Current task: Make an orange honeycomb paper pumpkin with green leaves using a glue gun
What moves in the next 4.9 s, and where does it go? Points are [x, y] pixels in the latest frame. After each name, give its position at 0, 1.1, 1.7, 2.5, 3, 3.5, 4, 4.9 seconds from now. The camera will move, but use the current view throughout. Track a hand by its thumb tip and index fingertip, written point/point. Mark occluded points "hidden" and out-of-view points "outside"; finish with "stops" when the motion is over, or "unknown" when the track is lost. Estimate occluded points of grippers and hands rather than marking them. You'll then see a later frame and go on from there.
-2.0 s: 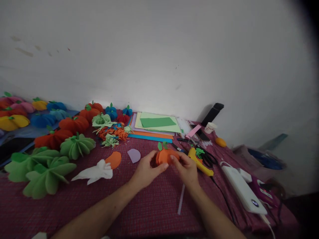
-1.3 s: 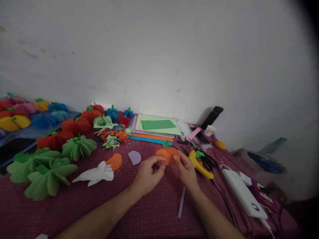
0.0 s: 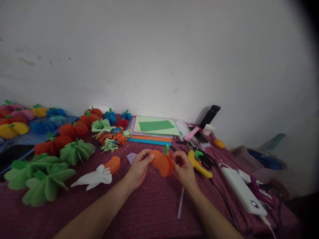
orange paper pumpkin with green leaves: [162, 162] [163, 165] [161, 162] [160, 164] [158, 165] [158, 166] [159, 171] [160, 155]
left hand: [155, 155]/[154, 154] [161, 163]/[158, 165] [160, 162]/[160, 161] [159, 161]/[158, 164] [159, 159]/[157, 162] [160, 161]/[158, 162] [163, 166]/[160, 164] [162, 164]/[159, 164]
right hand: [169, 160]/[171, 157] [165, 163]/[165, 164] [164, 167]/[161, 161] [159, 171]/[157, 168] [158, 171]/[155, 170] [160, 169]/[157, 172] [164, 161]/[161, 165] [167, 159]/[165, 162]

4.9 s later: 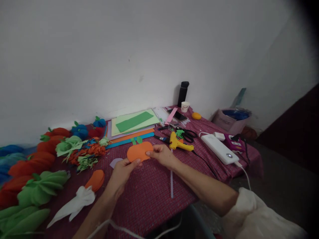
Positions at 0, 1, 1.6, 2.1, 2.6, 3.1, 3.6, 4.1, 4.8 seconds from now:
orange paper pumpkin with green leaves: [140, 151] [143, 151] [142, 152] [143, 162] [143, 163] [144, 163] [142, 163] [142, 162] [142, 159]
left hand: [143, 160]/[142, 161] [119, 152]/[122, 148] [131, 158]/[132, 151] [132, 160]/[134, 156] [133, 162]/[134, 155] [133, 164]/[134, 159] [133, 163]/[135, 164] [133, 160]/[132, 161] [136, 159]/[139, 157]
right hand: [146, 153]/[147, 156] [148, 149]/[147, 151] [147, 154]/[146, 153] [143, 171]/[140, 156] [145, 181]/[139, 157] [153, 177]/[142, 159] [151, 181]/[142, 149] [148, 181]/[142, 144] [146, 160]/[149, 165]

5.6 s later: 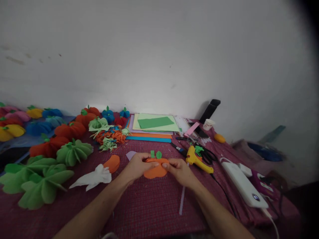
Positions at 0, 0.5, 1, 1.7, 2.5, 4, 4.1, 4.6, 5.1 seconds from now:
orange paper pumpkin with green leaves: [156, 167] [155, 175] [159, 161] [161, 157] [160, 164] [157, 166] [157, 166] [156, 168] [159, 161]
right hand: [163, 164]/[163, 172] [161, 166]/[162, 173] [165, 160]/[164, 168] [162, 166]/[160, 164] [157, 174]/[156, 171] [156, 175]/[155, 176] [156, 176]/[155, 178] [160, 168]/[156, 168] [166, 159]/[162, 160]

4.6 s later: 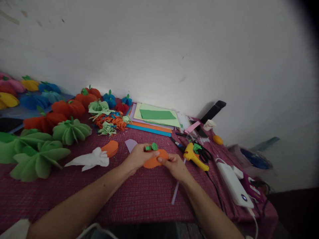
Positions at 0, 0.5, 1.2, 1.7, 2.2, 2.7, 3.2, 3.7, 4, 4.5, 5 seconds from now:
orange paper pumpkin with green leaves: [155, 158] [158, 152] [161, 157] [159, 157] [158, 157] [151, 155] [155, 156] [155, 152] [156, 156] [158, 153] [160, 152]
left hand: [160, 153]/[157, 152] [157, 157]/[156, 155] [149, 154]/[147, 139] [150, 156]/[149, 153] [148, 152]/[148, 152] [146, 150]/[147, 151] [147, 150]/[148, 150] [147, 149]/[147, 149] [147, 150]/[147, 151] [150, 153]/[149, 152] [151, 160]/[155, 161]
right hand: [159, 159]/[155, 159] [166, 151]/[162, 152] [163, 155]/[159, 152] [161, 169]/[158, 156] [164, 178]/[157, 151] [165, 164]/[160, 147] [159, 178]/[162, 143] [161, 168]/[164, 141] [165, 161]/[166, 141] [165, 155]/[163, 154] [167, 151]/[163, 151]

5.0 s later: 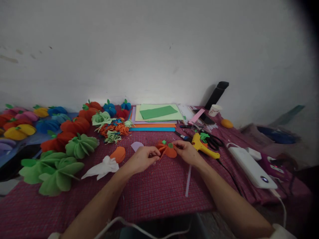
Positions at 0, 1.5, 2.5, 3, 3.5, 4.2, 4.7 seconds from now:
orange paper pumpkin with green leaves: [165, 149] [165, 149] [166, 152] [166, 152] [163, 146] [160, 145] [159, 145]
left hand: [157, 158]/[162, 158] [160, 157]/[159, 153] [156, 157]/[158, 156] [157, 153]/[156, 156] [154, 152]/[154, 152] stops
right hand: [172, 147]/[168, 148] [172, 149]/[170, 149] [175, 147]/[170, 147] [172, 149]/[171, 141] [173, 150]/[168, 144] [171, 149]/[169, 143] [169, 151]/[166, 146]

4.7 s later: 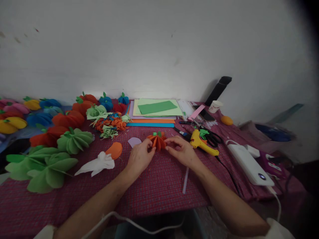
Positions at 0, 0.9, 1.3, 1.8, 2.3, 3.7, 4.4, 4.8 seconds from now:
right hand: [168, 147]/[165, 142] [166, 148]/[164, 143] [170, 144]/[167, 141] [171, 143]/[167, 140] [168, 145]/[166, 140] [167, 148]/[167, 143] [163, 151]/[165, 148] [162, 151]/[163, 150]

